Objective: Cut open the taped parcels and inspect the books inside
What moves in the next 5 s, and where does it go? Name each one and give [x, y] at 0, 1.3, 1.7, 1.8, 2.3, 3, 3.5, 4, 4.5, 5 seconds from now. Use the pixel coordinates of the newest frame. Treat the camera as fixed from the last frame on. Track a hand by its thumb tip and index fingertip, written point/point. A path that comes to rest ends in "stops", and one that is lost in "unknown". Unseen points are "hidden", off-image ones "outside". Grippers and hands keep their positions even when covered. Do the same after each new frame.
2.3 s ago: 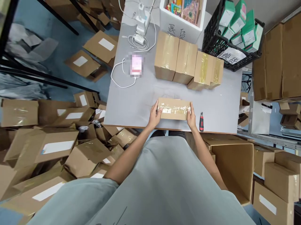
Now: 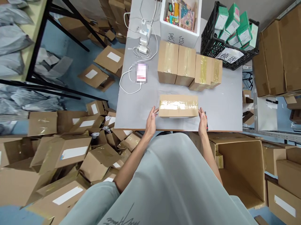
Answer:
taped cardboard parcel with white label: [178, 106] [177, 106] [176, 107] [176, 107] [178, 105] [176, 101] [176, 108] [175, 109] [184, 109] [184, 106]
left hand: [151, 113]/[154, 105] [152, 110]/[158, 107] [152, 111]/[160, 110] [153, 110]/[160, 110] [148, 107]/[157, 104] [151, 106]/[158, 106] [149, 106]/[158, 105] [149, 107]/[156, 107] [162, 106]/[170, 109] [162, 105]/[171, 106]
right hand: [203, 113]/[201, 107] [201, 112]/[195, 109] [200, 113]/[193, 111] [198, 113]/[192, 113] [207, 109]/[198, 105] [197, 110]/[192, 109] [201, 108]/[192, 107] [188, 113]/[188, 109] [201, 113]/[199, 110] [196, 113]/[193, 109]

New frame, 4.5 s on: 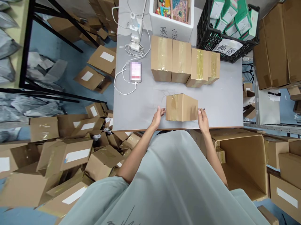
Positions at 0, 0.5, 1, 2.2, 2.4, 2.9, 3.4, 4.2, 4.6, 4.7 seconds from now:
taped cardboard parcel with white label: [181, 108] [180, 105] [173, 108] [172, 110] [171, 110] [172, 109] [172, 109] [168, 110] stops
yellow-taped cardboard parcel: [199, 67] [199, 67] [199, 67] [199, 67] [199, 67] [199, 67] [199, 67] [199, 67] [198, 61] [195, 65]
left hand: [158, 106]/[167, 108] [157, 105]/[167, 106] [149, 107]/[157, 108] [149, 109]/[153, 110] [150, 105]/[154, 106] [147, 104]/[153, 105] [151, 110]/[153, 108] [148, 79]/[146, 77] [149, 61]/[146, 60] unknown
right hand: [198, 111]/[197, 108] [192, 111]/[190, 108] [183, 114]/[184, 109] [185, 113]/[185, 111] [187, 107]/[188, 106] [192, 106]/[190, 104] [187, 113]/[189, 110] [199, 93]/[201, 93] [193, 84]/[193, 82] [196, 84]/[198, 84]

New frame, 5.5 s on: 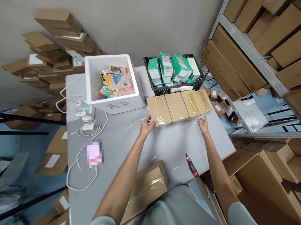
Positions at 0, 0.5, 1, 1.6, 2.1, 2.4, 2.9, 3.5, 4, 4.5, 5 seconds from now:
taped cardboard parcel with white label: [146, 189] [146, 189] [149, 188] [151, 186] [162, 182] [157, 192] [156, 191] [156, 191] [154, 192] [156, 189] [158, 186]
red and black utility knife: [191, 166] [191, 166] [191, 166] [191, 166] [191, 166] [193, 159] [193, 160] [169, 181] [155, 191] [152, 195] [149, 196]
left hand: [157, 119]/[154, 115] [137, 159]/[138, 156] [127, 197]/[136, 189] [121, 203]/[131, 186] [145, 198]/[145, 182] [145, 206]/[139, 184] [147, 207]/[143, 182] [151, 206]/[147, 181] [151, 204]/[146, 182] [153, 201]/[147, 181] [153, 200]/[147, 180]
right hand: [198, 117]/[204, 114] [178, 163]/[179, 160] [167, 173]/[166, 175] [175, 176]/[171, 171] [183, 164]/[184, 161] [190, 163]/[194, 157] [193, 165]/[195, 159] [166, 186]/[173, 180] [152, 197]/[160, 185] [152, 197]/[158, 188] [151, 203]/[153, 196]

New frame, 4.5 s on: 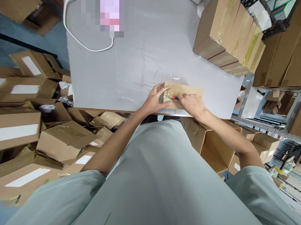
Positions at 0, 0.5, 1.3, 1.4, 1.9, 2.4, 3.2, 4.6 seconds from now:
taped cardboard parcel with white label: [182, 96] [183, 96] [192, 100] [192, 100] [192, 101] [190, 102] [182, 103] [193, 103]
red and black utility knife: [176, 98] [174, 98] [192, 101] [192, 101] [213, 106] [213, 110] [204, 102] [183, 110]
left hand: [173, 104]/[170, 88] [172, 104]/[169, 88] [180, 106]/[181, 93] [181, 106]/[181, 93] [182, 106]/[180, 93] [180, 104]/[177, 92] [168, 104]/[167, 95] [181, 92]/[181, 90]
right hand: [179, 99]/[180, 98] [174, 102]/[174, 100] [195, 103]/[194, 103] [196, 102]/[193, 103] [213, 108]/[214, 108] [213, 111]/[212, 110] [203, 102]/[198, 98] [183, 114]/[183, 103]

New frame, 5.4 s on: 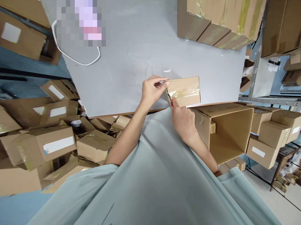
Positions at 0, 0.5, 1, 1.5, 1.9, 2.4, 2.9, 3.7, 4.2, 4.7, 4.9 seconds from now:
taped cardboard parcel with white label: [184, 92] [186, 94] [187, 93] [178, 89] [175, 88] [174, 89] [175, 90] [177, 90] [176, 91] [165, 93] [161, 96]
red and black utility knife: [172, 102] [172, 105] [199, 108] [198, 100] [196, 97] [193, 98] [194, 98] [198, 107] [196, 103] [201, 103] [188, 97]
left hand: [169, 83]/[169, 80] [171, 85]/[171, 84] [177, 87]/[178, 80] [193, 91]/[193, 84] [191, 90]/[189, 83] [192, 89]/[190, 83] [191, 89]/[190, 85] [193, 90]/[191, 84] [192, 90]/[190, 84] [175, 93]/[172, 82] [159, 97]/[156, 84]
right hand: [174, 107]/[174, 98] [178, 118]/[176, 107] [199, 112]/[202, 103] [194, 98]/[192, 103] [195, 98]/[194, 94] [193, 99]/[196, 94] [195, 100]/[197, 95] [198, 108]/[198, 104] [196, 105]/[197, 99] [198, 103]/[193, 103] [186, 93]/[184, 99]

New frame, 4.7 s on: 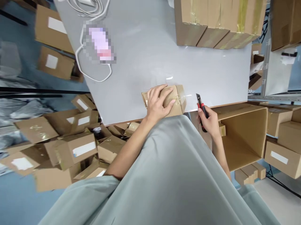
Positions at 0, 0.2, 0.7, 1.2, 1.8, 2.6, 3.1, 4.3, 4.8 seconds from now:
taped cardboard parcel with white label: [166, 100] [163, 103] [176, 95] [180, 92] [179, 90] [180, 90] [182, 90] stops
red and black utility knife: [202, 108] [191, 101] [198, 97] [198, 88] [173, 94] [171, 93] hidden [226, 94] [203, 90]
left hand: [175, 100]/[173, 89] [160, 105]/[157, 92] [155, 99]/[155, 87] [166, 99]/[163, 86] [168, 99]/[165, 88] [168, 99]/[165, 87] [169, 100]/[166, 88] [168, 100]/[166, 89] [167, 102]/[164, 93]
right hand: [198, 108]/[194, 108] [188, 98]/[186, 104] [194, 96]/[194, 101] [195, 90]/[196, 88] [171, 95]/[177, 95] [170, 94]/[175, 94] unknown

